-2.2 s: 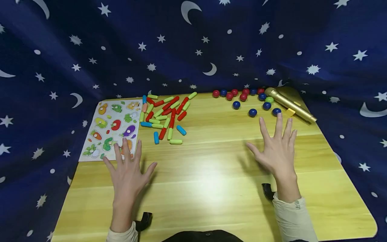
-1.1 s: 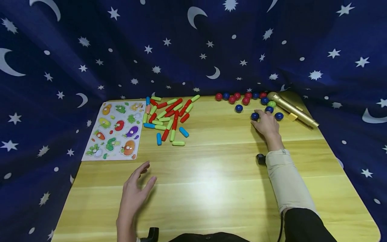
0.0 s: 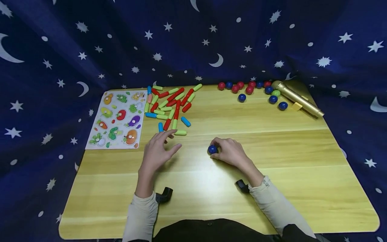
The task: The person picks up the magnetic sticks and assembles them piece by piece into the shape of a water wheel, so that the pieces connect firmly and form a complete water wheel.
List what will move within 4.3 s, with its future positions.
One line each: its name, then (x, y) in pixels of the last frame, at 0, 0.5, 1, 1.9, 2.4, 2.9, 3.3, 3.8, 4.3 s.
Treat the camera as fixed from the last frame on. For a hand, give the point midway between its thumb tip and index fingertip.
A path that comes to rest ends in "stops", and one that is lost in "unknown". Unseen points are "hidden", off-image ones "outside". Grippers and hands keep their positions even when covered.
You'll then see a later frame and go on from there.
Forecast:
blue magnetic ball: (212, 149) (200, 153) (188, 157) (187, 154) (192, 155) (194, 156) stops
green magnetic stick: (181, 133) (181, 133) (181, 133) (191, 145) (193, 144) (188, 147) (185, 146) hidden hidden
blue magnetic stick: (186, 122) (186, 122) (186, 122) (186, 122) (184, 122) (202, 136) (198, 148) stops
green magnetic stick: (175, 124) (175, 124) (175, 124) (175, 124) (175, 124) (175, 124) (175, 124) (175, 124) (182, 135)
left hand: (182, 139) (199, 156) (195, 158) (193, 157) (201, 157) (199, 157) (199, 157) (201, 158) (204, 157)
right hand: (214, 152) (203, 156) (189, 138) (197, 147) (189, 123) (206, 134) (203, 146) (183, 129) (184, 134)

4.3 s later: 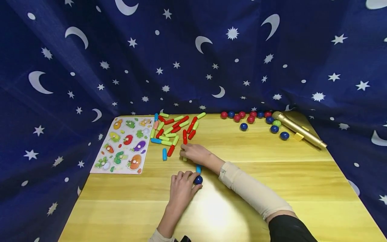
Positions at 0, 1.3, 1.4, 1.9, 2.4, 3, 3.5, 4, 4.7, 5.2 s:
green magnetic stick: hidden (193, 184) (193, 184) (193, 185) (195, 184) (197, 194) (204, 193) (208, 187) (207, 187) (210, 190)
blue magnetic stick: (198, 170) (190, 171) (190, 171) hidden hidden hidden hidden (194, 194) (193, 196) (197, 199)
green magnetic stick: (184, 159) (206, 172) (206, 172) (200, 170) (199, 168) (198, 170) (193, 170) hidden hidden hidden
red magnetic stick: (192, 134) (191, 137) (190, 137) (197, 143) (208, 175) (208, 173) (204, 170) (197, 167) (192, 167) (192, 171)
green magnetic stick: (196, 125) (196, 125) (196, 125) (196, 125) (196, 125) (196, 125) (201, 128) (210, 167) (201, 171) (202, 173)
right hand: (186, 157) (196, 139) (196, 137) (203, 145) (213, 176) (202, 135) (207, 132) (215, 168) (203, 162) (206, 118)

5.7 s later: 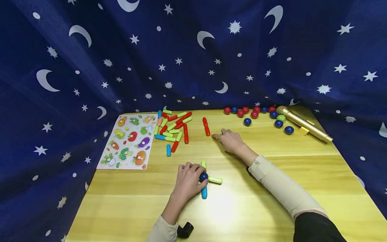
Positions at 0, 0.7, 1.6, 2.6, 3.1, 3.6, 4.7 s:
blue magnetic ball: (247, 122) (247, 122) hidden (217, 161) (218, 162) (206, 157) (208, 158)
blue magnetic ball: (289, 130) (289, 130) (289, 130) (289, 130) (266, 143) (242, 156) (219, 171)
green magnetic stick: (215, 181) (215, 178) (217, 178) (214, 179) (214, 178) (210, 173) (210, 174)
green magnetic stick: (204, 166) (202, 165) (201, 164) (201, 163) (201, 164) hidden (194, 165)
green magnetic stick: (215, 136) (210, 170) (211, 170) (210, 169) (211, 169) (205, 164) (204, 164)
left hand: (210, 177) (211, 177) (213, 176) (212, 174) (215, 181) (212, 176) (210, 189)
right hand: (222, 138) (215, 171) (247, 122) (218, 165) unknown

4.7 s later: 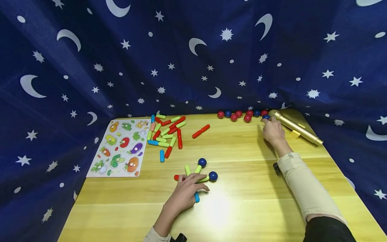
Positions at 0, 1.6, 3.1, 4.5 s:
blue magnetic ball: (202, 163) (177, 164) (172, 173) (173, 187)
blue magnetic ball: (213, 176) (195, 158) (186, 160) (177, 168)
blue magnetic ball: hidden (212, 170) (202, 159) (195, 156)
green magnetic ball: hidden hidden (216, 183) (213, 165)
red magnetic ball: (233, 117) (233, 117) (233, 117) (230, 139)
green magnetic stick: (204, 179) (194, 164) (188, 166) (183, 171)
blue magnetic stick: (197, 197) (204, 174) (198, 169) (195, 164)
green magnetic stick: hidden (199, 196) (206, 180) (205, 170)
red magnetic stick: (177, 177) hidden hidden (204, 188)
green magnetic stick: (187, 170) (176, 181) hidden hidden
green magnetic stick: (198, 169) (181, 168) (178, 175) hidden
left hand: (204, 194) (207, 175) (208, 181) (208, 186)

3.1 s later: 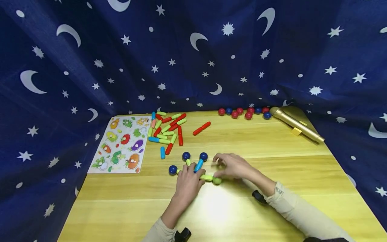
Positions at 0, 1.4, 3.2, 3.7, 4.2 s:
blue magnetic ball: (173, 170) (174, 184) hidden (197, 206) (199, 206)
blue magnetic ball: (186, 157) (177, 164) (171, 183) hidden hidden
blue magnetic ball: (203, 157) (196, 153) (178, 160) (168, 178) (169, 180)
green magnetic ball: (217, 180) (214, 162) (197, 155) (183, 160) (182, 161)
red magnetic ball: (235, 114) (231, 136) (215, 171) (206, 164) (205, 163)
red magnetic ball: (249, 116) (249, 116) (249, 116) (245, 121) (241, 126)
blue magnetic stick: (198, 166) (196, 161) (184, 165) (174, 179) (173, 180)
green magnetic stick: (206, 177) (206, 167) (195, 163) (186, 166) (185, 167)
red magnetic stick: hidden (205, 185) (204, 173) (199, 171) (199, 170)
green magnetic stick: hidden hidden (200, 189) (204, 183) (204, 181)
green magnetic stick: (179, 172) hidden hidden (196, 198) (197, 198)
left hand: (208, 178) (208, 183) (204, 188) (206, 184) (206, 183)

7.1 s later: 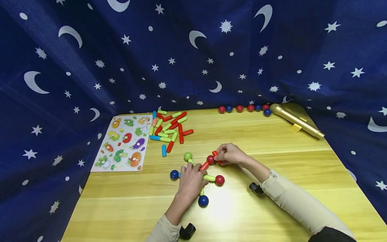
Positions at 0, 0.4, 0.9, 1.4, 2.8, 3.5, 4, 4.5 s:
blue magnetic ball: (203, 201) (203, 201) (205, 201) (217, 193) (219, 182) (220, 182) (221, 169) (218, 168)
blue magnetic ball: hidden hidden hidden (199, 203) (209, 199) (210, 201) (221, 189) (223, 187)
blue magnetic ball: (174, 175) (174, 175) (175, 176) (176, 191) hidden hidden (200, 204) (204, 205)
green magnetic ball: (188, 157) (188, 157) (188, 157) (178, 167) (174, 177) (175, 177) (175, 188) (177, 192)
red magnetic ball: (210, 160) (210, 160) (211, 159) (198, 156) (188, 157) (190, 158) (182, 163) (181, 167)
red magnetic ball: (220, 180) (220, 178) (220, 180) (217, 167) (209, 160) (211, 160) (203, 155) (200, 155)
green magnetic stick: hidden hidden hidden (199, 195) (205, 192) (206, 193) (211, 184) (212, 183)
blue magnetic stick: (180, 175) (180, 175) (181, 176) hidden hidden hidden (201, 195) (203, 196)
green magnetic stick: (191, 162) (191, 162) (191, 162) hidden (179, 177) (181, 177) hidden hidden
red magnetic stick: (204, 167) (204, 166) (205, 166) (198, 163) (191, 163) (192, 163) (188, 168) (186, 170)
green magnetic stick: (209, 178) (210, 177) (210, 178) (207, 172) (204, 167) (205, 168) (202, 163) (199, 164)
green magnetic stick: (201, 193) (202, 193) (203, 193) (208, 185) (209, 180) (210, 180) (211, 173) (210, 172)
red magnetic stick: (216, 157) (218, 167) (216, 169) (207, 161) (199, 158) (201, 159) (193, 159) (191, 161)
red magnetic stick: (187, 132) (187, 132) (187, 132) (187, 132) (218, 168) (215, 171) (212, 162) (207, 162)
right hand: (219, 158) (221, 168) (219, 171) (214, 143) (221, 166) (218, 172) (209, 156) (184, 135)

